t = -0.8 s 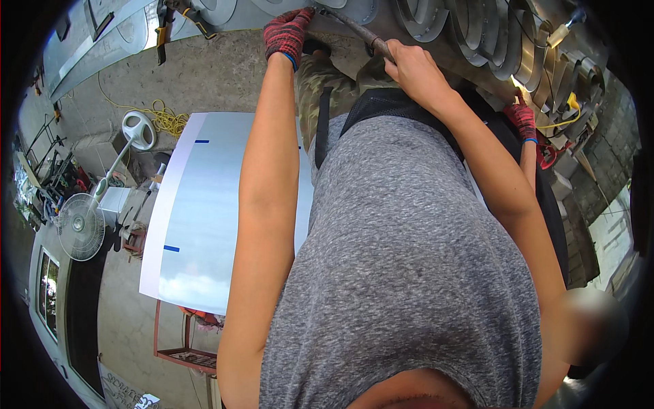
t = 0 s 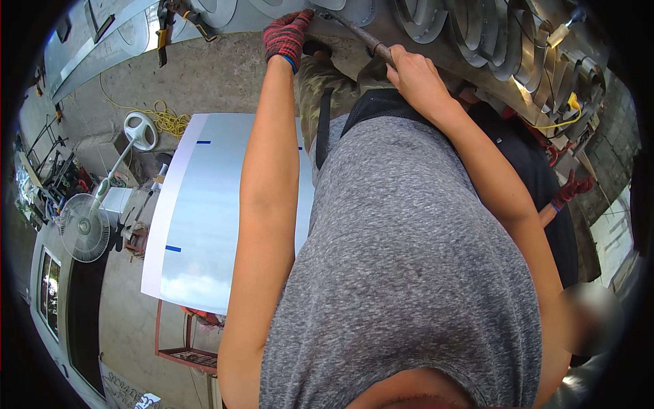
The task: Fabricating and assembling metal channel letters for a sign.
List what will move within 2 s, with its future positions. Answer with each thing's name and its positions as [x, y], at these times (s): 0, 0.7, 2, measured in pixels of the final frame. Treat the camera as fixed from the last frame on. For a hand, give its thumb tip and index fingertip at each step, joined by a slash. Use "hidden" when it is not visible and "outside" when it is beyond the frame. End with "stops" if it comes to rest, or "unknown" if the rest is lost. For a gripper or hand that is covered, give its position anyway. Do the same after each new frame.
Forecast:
hammer with dark metal handle: [363, 36] [547, 104] hidden
left hand: [309, 12]/[302, 14] [307, 15]/[301, 15] [293, 25]/[288, 27]
right hand: [393, 67]/[400, 61] [547, 101]/[549, 93] [547, 142]/[544, 123]

